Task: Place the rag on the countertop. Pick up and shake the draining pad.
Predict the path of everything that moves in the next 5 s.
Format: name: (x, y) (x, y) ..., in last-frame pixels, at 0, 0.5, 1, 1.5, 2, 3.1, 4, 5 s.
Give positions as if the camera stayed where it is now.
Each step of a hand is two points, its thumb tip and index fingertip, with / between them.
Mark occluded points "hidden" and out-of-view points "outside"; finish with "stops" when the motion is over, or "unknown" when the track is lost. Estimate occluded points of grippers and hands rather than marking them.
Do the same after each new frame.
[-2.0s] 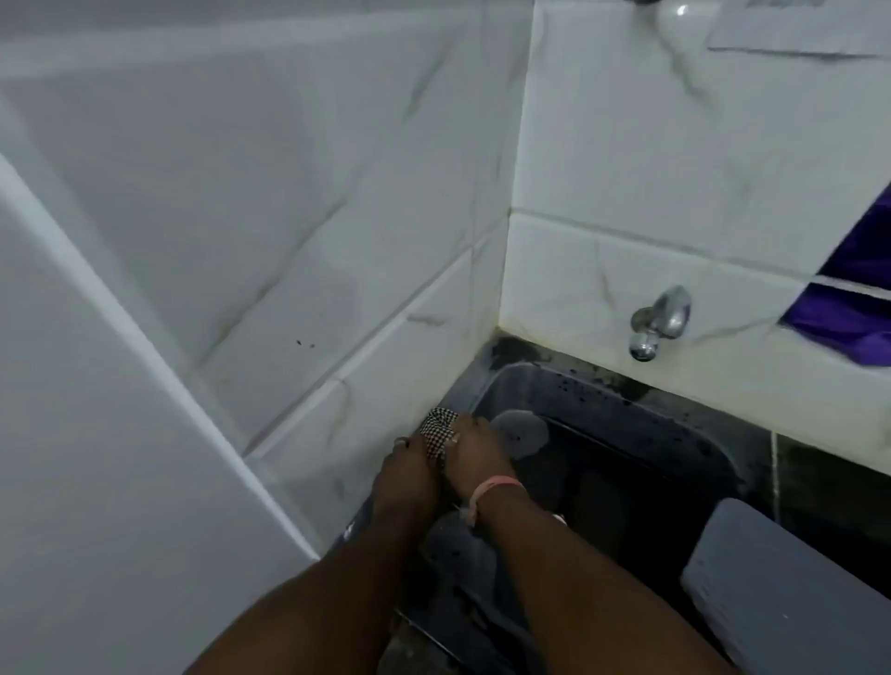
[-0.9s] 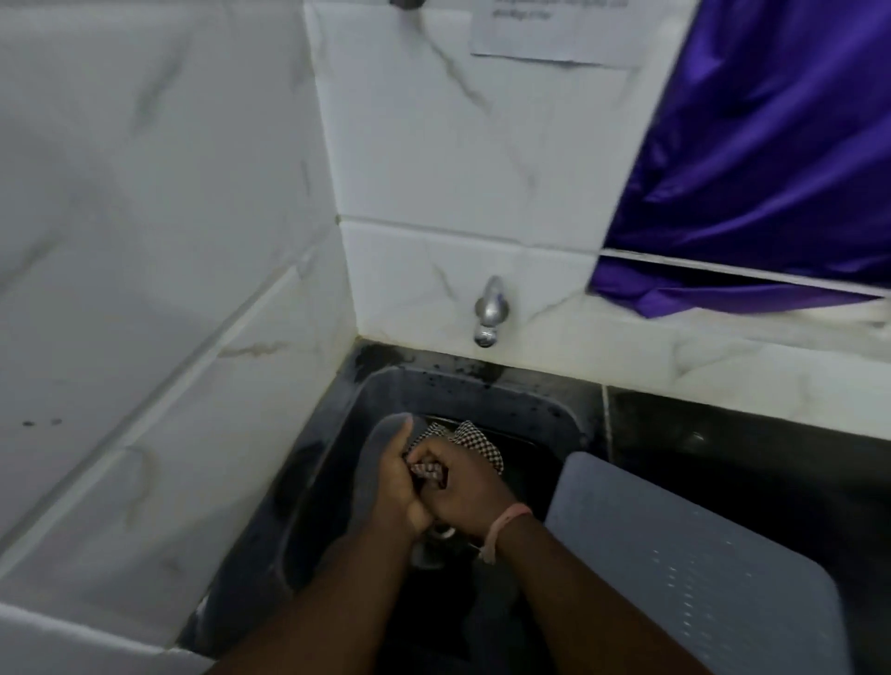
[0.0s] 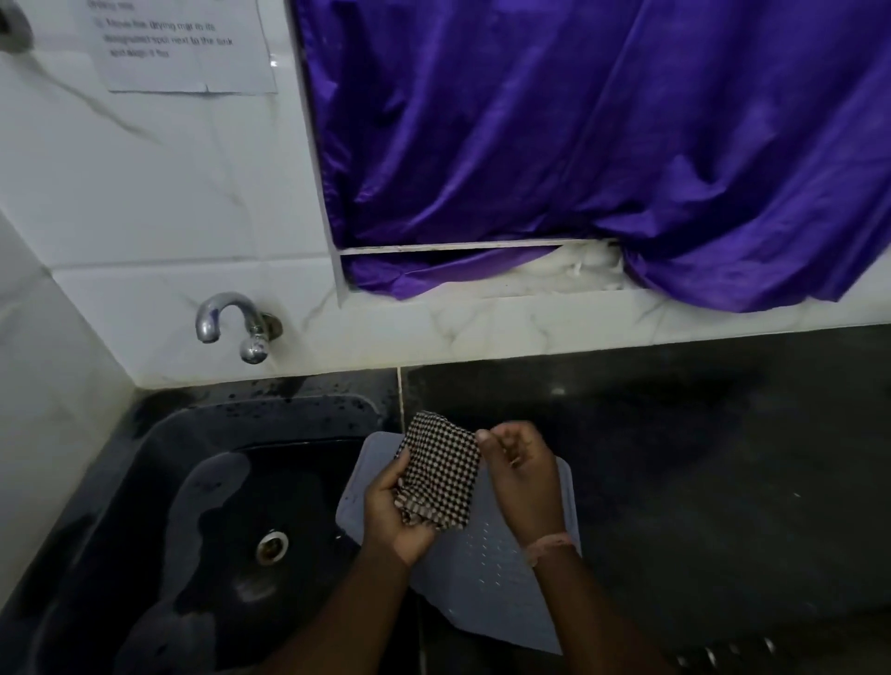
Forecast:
black-and-white checkered rag: (439, 470) (466, 463) (589, 533) (636, 512) (654, 527) stops
gray ribbed draining pad: (471, 536) (471, 536) (471, 536) (471, 536) (471, 536) (470, 532) (426, 457) (487, 486)
left hand: (417, 453)/(443, 448) (461, 455)/(473, 448) (579, 505)/(579, 508) (638, 513)/(641, 494) (603, 487)/(608, 489) (351, 515)/(351, 516) (341, 547)/(350, 544) (353, 517)/(362, 522)
right hand: (479, 434)/(488, 437) (508, 482)/(486, 459) (624, 536)/(622, 525) (657, 533)/(663, 526) (612, 500)/(604, 497) (551, 507)/(560, 499) (436, 349)/(428, 345) (544, 391)/(539, 387)

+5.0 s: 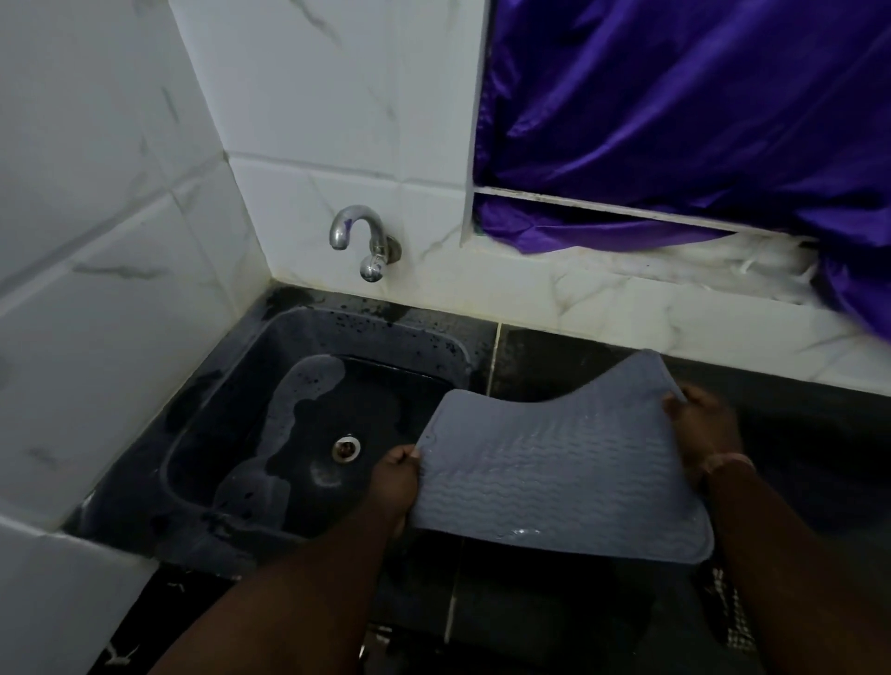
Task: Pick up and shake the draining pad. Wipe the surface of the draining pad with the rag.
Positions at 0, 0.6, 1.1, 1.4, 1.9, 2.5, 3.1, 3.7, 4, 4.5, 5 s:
black-and-white checkered rag: (729, 601) (729, 601) (729, 601) (729, 601) (735, 556) (678, 556) (477, 498) (571, 485) (566, 477) (620, 488) (537, 460)
gray ribbed draining pad: (561, 470) (559, 501) (558, 511) (559, 517) (561, 520) (551, 519) stops
left hand: (422, 451)/(429, 458) (456, 494)/(447, 501) (444, 491)/(438, 494) (445, 493)/(434, 492) (430, 521)/(433, 504) (422, 541)/(429, 508) (411, 512)/(426, 502) (449, 540)/(459, 466) (458, 521)/(466, 451) (480, 497)/(477, 434) (477, 482)/(471, 412)
right hand: (663, 394)/(657, 388) (652, 490)/(672, 496) (682, 532)/(698, 523) (696, 527)/(698, 528) (716, 582)/(744, 567) (668, 560)/(675, 564) (488, 516)/(484, 500) (569, 489)/(567, 482) (544, 483)/(543, 482) (627, 468)/(637, 472) (489, 439)/(498, 422)

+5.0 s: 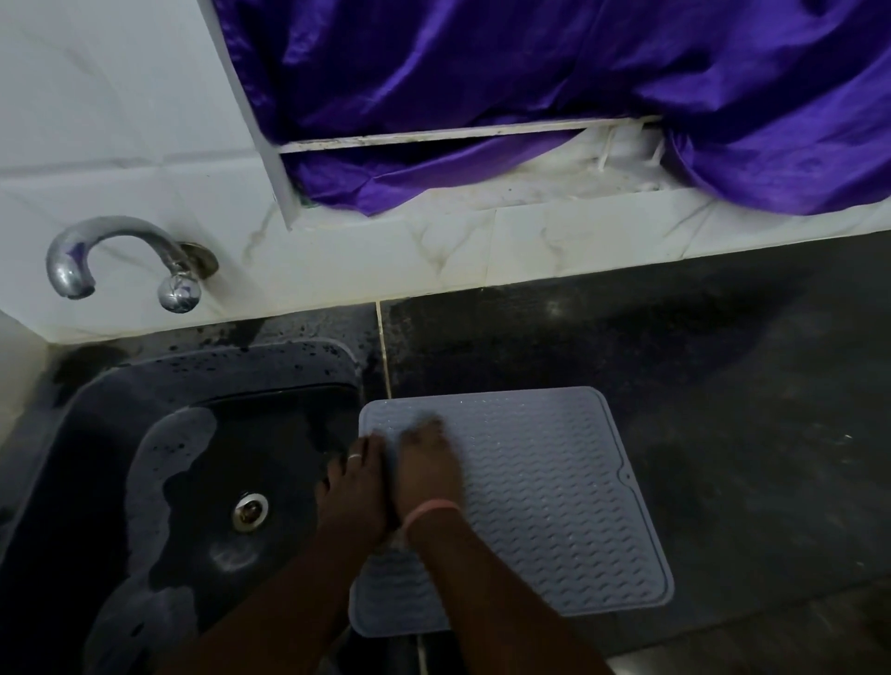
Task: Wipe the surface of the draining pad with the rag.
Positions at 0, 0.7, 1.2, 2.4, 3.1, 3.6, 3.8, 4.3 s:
black-and-white checkered rag: (464, 450) (318, 461) (346, 443) (452, 605) (599, 581) (599, 474) (615, 397) (562, 397)
left hand: (406, 504)/(373, 427) (345, 489)/(344, 472) (348, 494)/(362, 484) (453, 561)/(472, 546) (542, 495)/(549, 504) (502, 474)/(487, 408) (497, 474)/(493, 411) (500, 468)/(492, 404)
right hand: (403, 452)/(407, 425) (325, 449)/(310, 445) (359, 440)/(340, 429) (481, 570)/(498, 541) (583, 516)/(588, 510) (597, 431)/(598, 435) (615, 399)/(609, 392) (567, 407)/(559, 403)

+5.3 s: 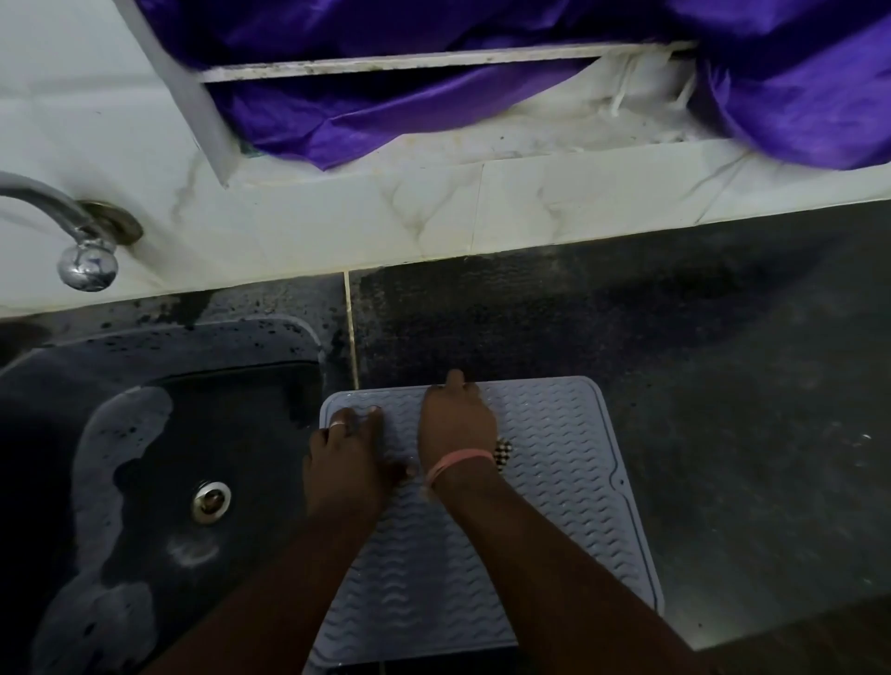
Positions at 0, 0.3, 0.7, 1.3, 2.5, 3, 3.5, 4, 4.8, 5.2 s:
black-and-white checkered rag: (490, 448) (557, 427) (410, 451) (358, 436) (407, 396) (583, 408) (547, 426) (472, 426) (357, 435) (451, 420)
left hand: (410, 460)/(373, 403) (391, 457)/(344, 405) (374, 459)/(320, 403) (378, 449)/(318, 408) (385, 453)/(318, 412) (414, 461)/(399, 419) (420, 461)/(399, 415) (396, 461)/(384, 414) (356, 454)/(339, 434) (367, 458)/(342, 424)
right hand: (442, 409)/(442, 401) (541, 392)/(540, 392) (389, 401)/(386, 400) (326, 404)/(342, 403) (398, 387)/(398, 396) (589, 407)/(583, 404) (540, 413)/(534, 403) (464, 418)/(455, 411) (335, 423)/(335, 418) (442, 371)/(437, 377)

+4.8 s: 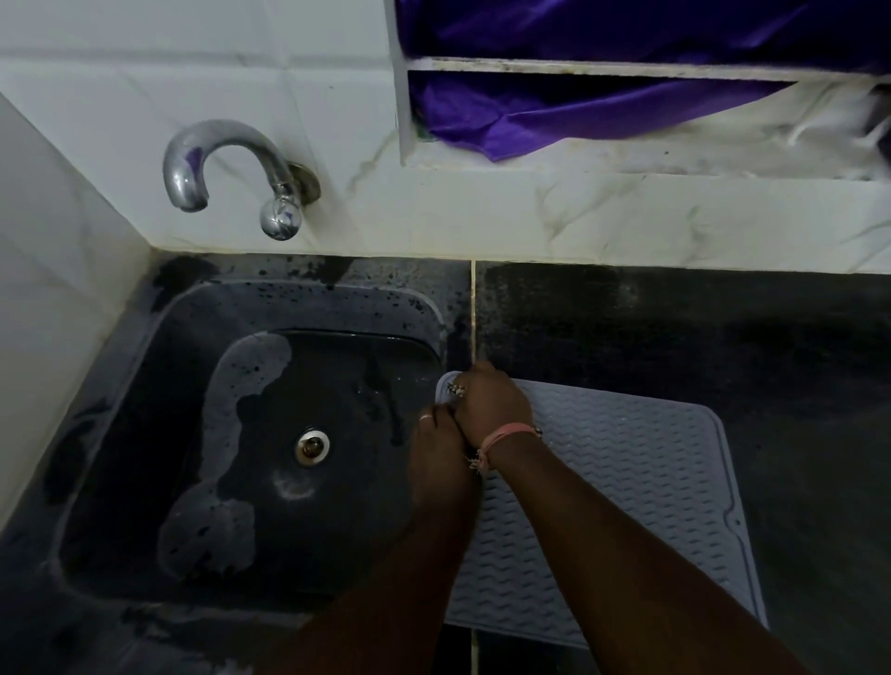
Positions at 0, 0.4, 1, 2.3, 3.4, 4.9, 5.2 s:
black-and-white checkered rag: (471, 415) (572, 417) (715, 459) (561, 441) (489, 418) (707, 440) (677, 435)
left hand: (471, 431)/(456, 409) (482, 437)/(460, 402) (547, 460)/(540, 416) (499, 464)/(488, 421) (451, 441)/(434, 408) (539, 458)/(521, 420) (539, 458)/(523, 420)
right hand: (454, 399)/(451, 394) (572, 368)/(564, 373) (729, 437)/(719, 430) (545, 427)/(535, 411) (475, 375)/(465, 373) (709, 447)/(708, 434) (676, 439)/(678, 433)

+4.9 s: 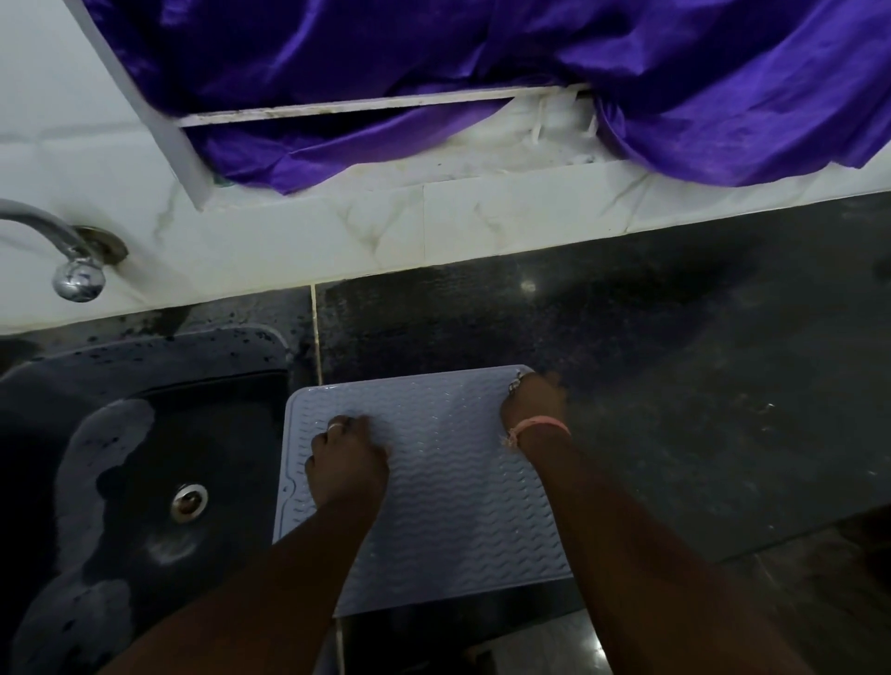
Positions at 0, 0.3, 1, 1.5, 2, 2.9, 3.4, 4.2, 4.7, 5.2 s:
black-and-white checkered rag: (521, 392) (496, 394) (386, 408) (323, 426) (298, 438) (527, 434) (530, 418) (433, 412) (356, 420) (300, 437)
left hand: (380, 445)/(363, 416) (379, 445)/(364, 416) (335, 454)/(340, 421) (309, 466)/(297, 442) (302, 462)/(282, 450) (401, 458)/(397, 419) (398, 457)/(401, 420) (381, 461)/(388, 423) (322, 469)/(320, 432) (300, 475)/(294, 461)
right hand: (520, 397)/(524, 387) (494, 397)/(498, 392) (380, 409)/(383, 409) (322, 412)/(330, 408) (268, 417)/(282, 420) (519, 402)/(522, 409) (528, 401)/(524, 408) (429, 420)/(429, 418) (356, 423)/(359, 421) (294, 431)/(301, 425)

